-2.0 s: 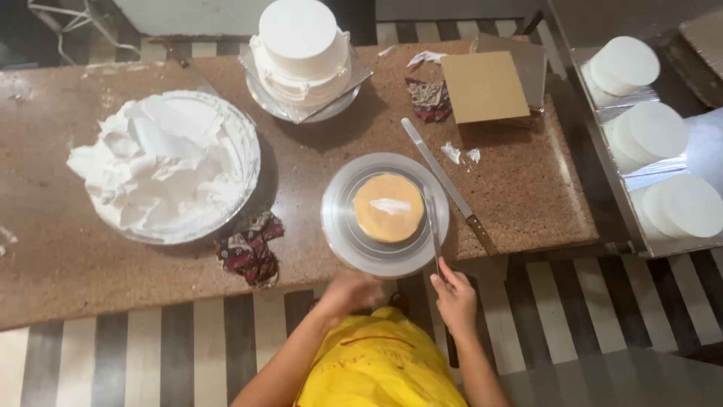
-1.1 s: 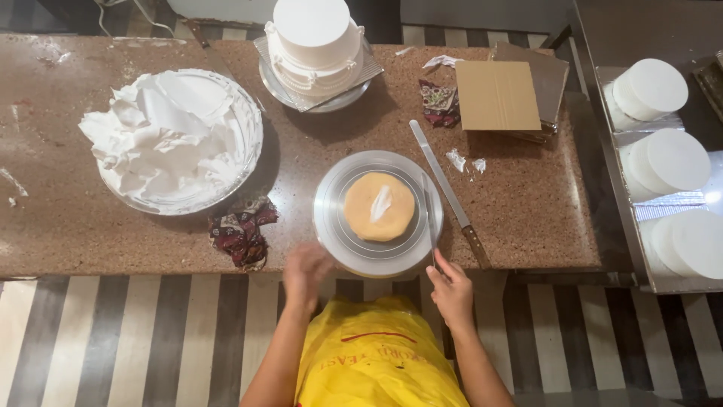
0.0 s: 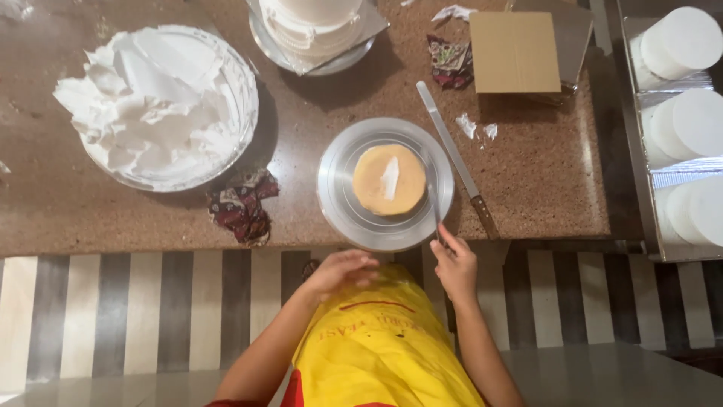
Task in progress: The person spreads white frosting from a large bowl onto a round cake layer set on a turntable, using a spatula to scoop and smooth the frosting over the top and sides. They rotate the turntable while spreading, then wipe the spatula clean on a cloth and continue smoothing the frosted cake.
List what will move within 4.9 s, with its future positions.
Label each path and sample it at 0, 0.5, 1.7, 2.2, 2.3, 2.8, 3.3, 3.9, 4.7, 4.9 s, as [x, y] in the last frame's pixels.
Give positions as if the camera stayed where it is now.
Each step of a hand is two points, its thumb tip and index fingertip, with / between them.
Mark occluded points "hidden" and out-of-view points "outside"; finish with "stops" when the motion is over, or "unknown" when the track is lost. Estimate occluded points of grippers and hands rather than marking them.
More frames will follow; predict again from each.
black-handled icing spatula: [436, 213] [432, 216] [463, 274] [441, 276] [443, 273] [435, 288] [403, 291] [260, 224] [231, 99] [232, 134]
metal cake turntable with purple base: [386, 184] [378, 186] [375, 192] [389, 185] [389, 186] [377, 185] [343, 177] [308, 186] stops
small round sponge cake: [389, 179] [380, 182] [377, 189] [391, 180] [389, 179] [378, 180] [351, 173] [319, 182] stops
maroon patterned cloth: [243, 206] [243, 206] [243, 206] [243, 206] [243, 206] [243, 206] [243, 206] [225, 218] [241, 216] [241, 216]
left hand: [357, 249]/[359, 244] [332, 232]/[336, 230] [310, 172]/[320, 178] [339, 266]/[345, 264] [334, 254]/[344, 253] [302, 203]/[317, 195] [313, 213]/[316, 204] [215, 237]/[218, 228] [216, 209]/[208, 196] [195, 197]/[189, 186]
right hand: [432, 245]/[436, 227] [427, 246]/[432, 228] [483, 296]/[482, 282] [464, 293]/[458, 280] [466, 293]/[460, 279] [463, 304]/[454, 292] [422, 312]/[417, 301] [276, 236]/[274, 229] [243, 98]/[246, 94] [230, 131]/[235, 134]

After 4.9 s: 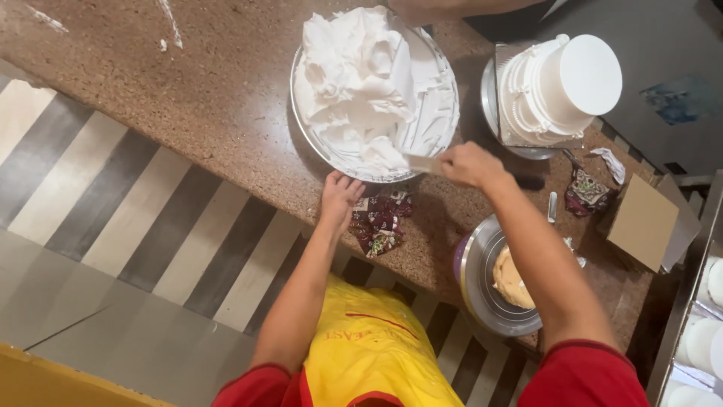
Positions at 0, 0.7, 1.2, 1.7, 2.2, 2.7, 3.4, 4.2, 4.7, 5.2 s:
black-handled icing spatula: [436, 166] [578, 351] [560, 323] [451, 161] [437, 239] [596, 392] [444, 173] [404, 226] outside [467, 258]
metal cake turntable with purple base: [511, 276] [511, 281] [520, 290] [520, 290] [520, 290] [520, 290] [520, 290] [520, 290] [529, 310] [511, 290]
small round sponge cake: [514, 278] [522, 283] [532, 295] [532, 295] [532, 295] [532, 295] [532, 295] [532, 295] [545, 317] [524, 294]
left hand: [355, 188]/[344, 167] [445, 284]/[449, 260] [350, 208]/[341, 197] [337, 195]/[329, 178] [350, 214]/[350, 203] [438, 282]/[442, 280] [333, 229]/[337, 226] [356, 241]/[362, 239] [469, 287]/[467, 266] [411, 269]/[415, 263]
right hand: [442, 167]/[434, 165] [573, 395]/[580, 374] [570, 354]/[577, 336] [460, 172]/[449, 159] [459, 261]/[448, 247] outside [459, 200]/[454, 180] [425, 245]/[418, 230] outside [474, 284]/[474, 266]

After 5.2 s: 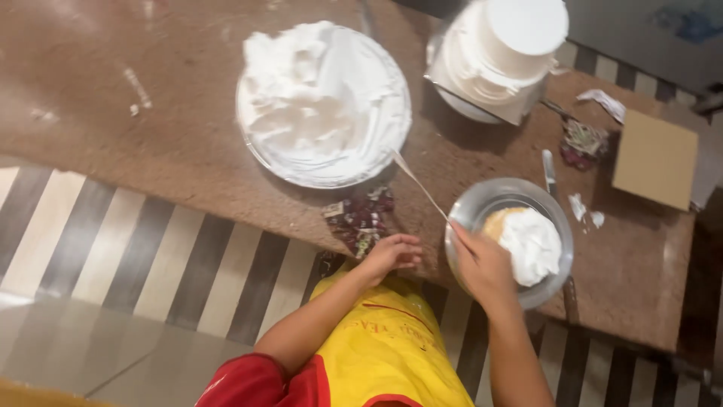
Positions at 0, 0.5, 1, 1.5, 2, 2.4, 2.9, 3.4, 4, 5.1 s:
black-handled icing spatula: [445, 216] [349, 179] [581, 344] [561, 320] [574, 318] [543, 315] [555, 316] [548, 318] [550, 318] [543, 364]
metal cake turntable with purple base: [509, 243] [509, 243] [529, 241] [537, 240] [535, 242] [550, 250] [530, 244] [537, 251] stops
small round sponge cake: [523, 244] [523, 244] [544, 244] [551, 236] [545, 241] [566, 251] [544, 240] [553, 250] stops
left hand: [410, 245]/[416, 239] [349, 245]/[356, 242] [460, 251]/[454, 235] [456, 268]/[455, 263] [465, 276]/[465, 279] [452, 242]/[460, 246] [435, 226]/[432, 231] [443, 302]/[435, 306] [447, 326]/[448, 330] [452, 282]/[450, 247]
right hand: [457, 240]/[454, 222] [358, 180]/[353, 171] [564, 380]/[566, 357] [552, 350]/[564, 337] [563, 341]/[576, 329] [538, 344]/[547, 331] [546, 344]/[557, 330] [539, 339]/[549, 325] [540, 339]/[552, 326] [545, 404]/[530, 390]

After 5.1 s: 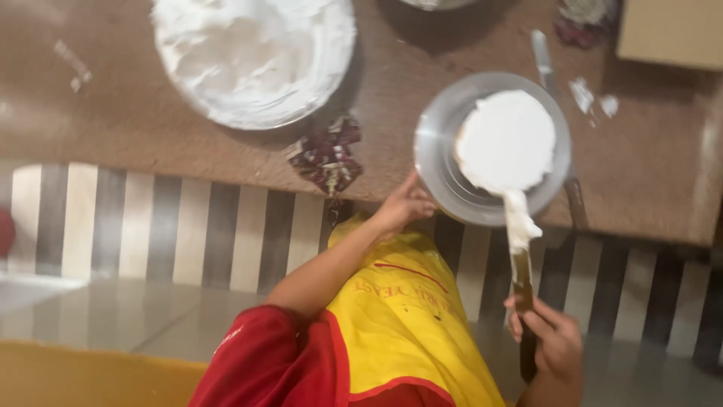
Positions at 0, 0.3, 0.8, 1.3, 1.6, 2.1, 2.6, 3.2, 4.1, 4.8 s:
black-handled icing spatula: [521, 271] [474, 232] [420, 198] [377, 145] [340, 133] [345, 123] [306, 74] [346, 109] [479, 126] [476, 115]
metal cake turntable with purple base: [493, 149] [464, 149] [464, 149] [464, 149] [464, 149] [464, 149] [464, 149] [447, 161] [436, 143] [441, 144]
small round sponge cake: [505, 141] [473, 144] [473, 144] [473, 144] [473, 144] [473, 144] [473, 144] [465, 152] [447, 140] [452, 145]
maroon patterned cloth: [327, 156] [327, 156] [302, 150] [297, 154] [285, 155] stops
left hand: [419, 204]/[415, 167] [308, 182]/[295, 180] [302, 163]/[304, 160] [326, 187]/[322, 163] [346, 177]/[354, 157] [288, 155]/[282, 137] [304, 159]/[295, 149] [418, 204]/[426, 198] [418, 171]/[429, 163] [436, 202]/[446, 197]
right hand: [523, 310]/[508, 298] [492, 266]/[484, 245] [433, 230]/[430, 210] [393, 164]/[391, 143] [352, 146]/[355, 139] [365, 134]/[358, 125] [320, 78]/[305, 70] [366, 107]/[367, 104] [486, 135]/[491, 126] [477, 118]/[494, 112]

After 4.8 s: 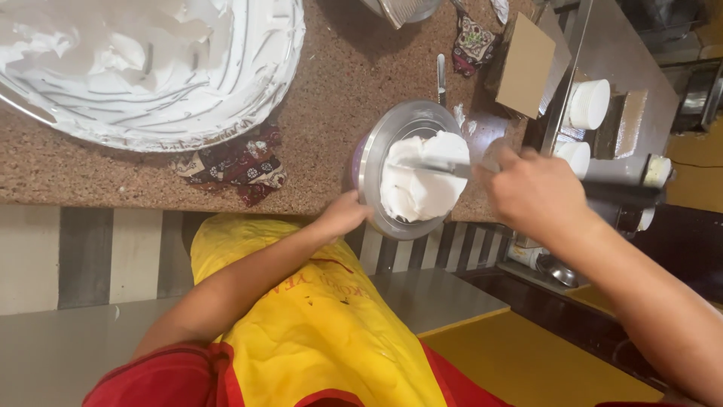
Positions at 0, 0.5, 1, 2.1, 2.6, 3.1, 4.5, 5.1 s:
black-handled icing spatula: [480, 173] [475, 168] [462, 198] [247, 50] [317, 107] [498, 160] [474, 160] [468, 165]
metal cake turntable with purple base: [410, 170] [407, 168] [404, 166] [409, 193] [421, 179] [416, 163] [410, 159] [410, 161]
small round sponge cake: [427, 176] [423, 174] [424, 167] [414, 205] [441, 171] [439, 164] [427, 165] [429, 165]
left hand: [372, 208]/[374, 200] [375, 208]/[373, 196] [361, 184]/[369, 169] [217, 145]/[189, 122] [391, 212]/[391, 194] [366, 186]/[377, 177] [380, 212]/[383, 189] [372, 187]/[375, 176]
right hand: [489, 181]/[492, 172] [490, 186]/[473, 169] [484, 218]/[467, 192] [272, 64]/[250, 46] [351, 108]/[343, 105] [519, 174]/[511, 167] [475, 173]/[510, 181] [484, 176]/[470, 158]

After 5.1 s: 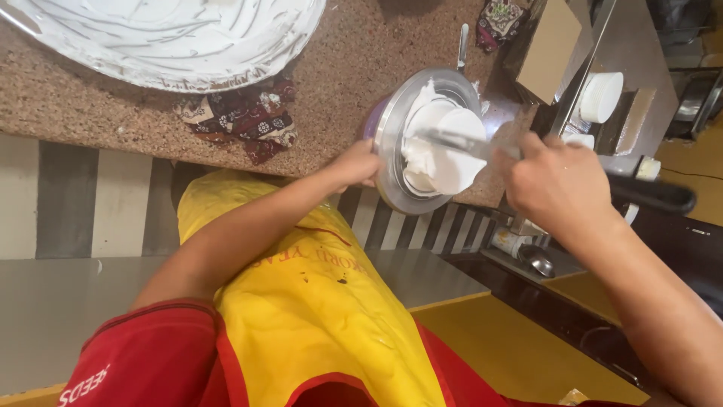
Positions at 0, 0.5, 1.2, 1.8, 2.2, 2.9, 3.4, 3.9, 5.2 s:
black-handled icing spatula: [497, 153] [490, 170] [485, 170] [482, 168] [486, 183] [287, 98] [423, 230] [420, 215] [414, 192]
metal cake turntable with purple base: [427, 142] [425, 139] [424, 133] [422, 134] [431, 136] [431, 136] [412, 107] [406, 110] [423, 113]
small round sponge cake: [447, 149] [445, 144] [447, 143] [444, 141] [451, 139] [451, 139] [428, 110] [424, 109] [442, 117]
left hand: [382, 167]/[386, 155] [373, 126]/[376, 112] [373, 141]/[376, 126] [362, 160]/[374, 146] [315, 132]/[319, 116] [203, 87]/[190, 50] [331, 62]/[321, 60] [304, 221]/[300, 215] [349, 121]/[353, 103]
right hand: [514, 167]/[500, 146] [496, 179]/[502, 174] [493, 179]/[495, 172] [494, 183]/[496, 174] [502, 200]/[509, 191] [311, 134]/[298, 133] [416, 254]/[421, 242] [421, 229]/[426, 211] [406, 223]/[418, 201]

